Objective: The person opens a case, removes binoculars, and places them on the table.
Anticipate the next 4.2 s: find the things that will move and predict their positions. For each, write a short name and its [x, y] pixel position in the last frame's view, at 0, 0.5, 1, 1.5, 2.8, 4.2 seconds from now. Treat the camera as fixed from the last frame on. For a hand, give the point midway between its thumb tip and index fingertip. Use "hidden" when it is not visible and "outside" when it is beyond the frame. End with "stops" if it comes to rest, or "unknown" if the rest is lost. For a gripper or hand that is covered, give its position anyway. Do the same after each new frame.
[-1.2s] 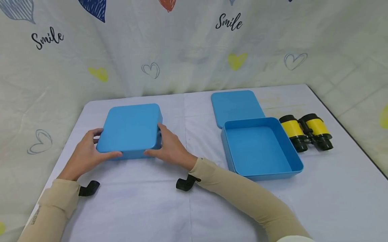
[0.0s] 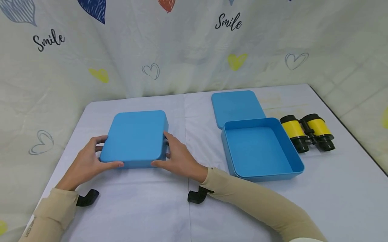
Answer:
blue plastic case base: [136, 164] [138, 168] [140, 172] [141, 177] [141, 184] [138, 185]
blue plastic lid: [135, 136] [137, 140] [138, 143] [138, 146] [139, 152] [139, 153]
left hand: [117, 149] [119, 153] [120, 158] [120, 162] [119, 170] [119, 140]
right hand: [163, 147] [166, 151] [168, 155] [170, 158] [171, 165] [173, 143]

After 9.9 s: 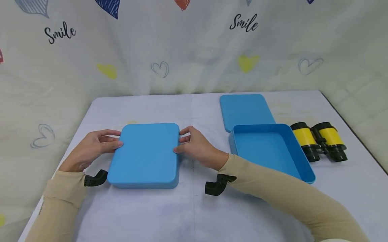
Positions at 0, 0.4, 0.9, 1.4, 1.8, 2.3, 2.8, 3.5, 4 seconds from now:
left hand: [127, 139] [126, 139] [125, 139] [125, 139] [125, 139] [124, 140] [123, 141] [122, 145] [122, 145]

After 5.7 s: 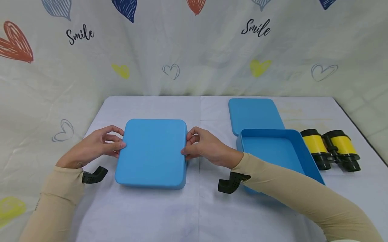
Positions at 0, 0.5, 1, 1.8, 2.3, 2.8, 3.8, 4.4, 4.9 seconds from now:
blue plastic lid: [152, 151] [154, 145] [156, 137] [161, 121] [164, 112] [165, 104] [169, 101] [170, 105] [172, 109]
left hand: [129, 141] [130, 134] [133, 125] [139, 111] [143, 103] [145, 95] [150, 95] [152, 100] [154, 104]
right hand: [188, 146] [191, 139] [194, 131] [197, 115] [197, 105] [196, 98] [197, 97] [198, 101] [199, 105]

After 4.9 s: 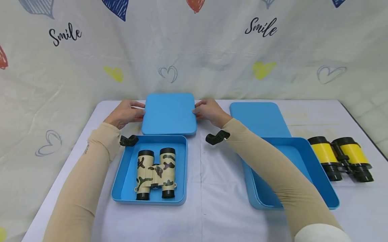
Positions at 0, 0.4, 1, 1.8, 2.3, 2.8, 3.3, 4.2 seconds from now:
left hand: [150, 109] [151, 112] [153, 115] [155, 118] [154, 114] [149, 106] [143, 106] [140, 128]
right hand: [199, 109] [200, 112] [200, 115] [201, 117] [201, 118] [198, 118] [194, 122] [183, 129]

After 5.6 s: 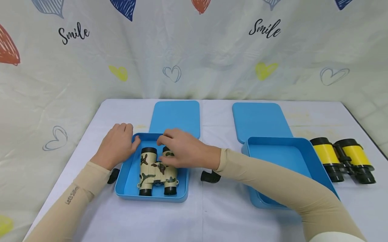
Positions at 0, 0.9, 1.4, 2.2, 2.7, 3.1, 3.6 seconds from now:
right hand: [164, 153] [161, 173] [159, 176] stops

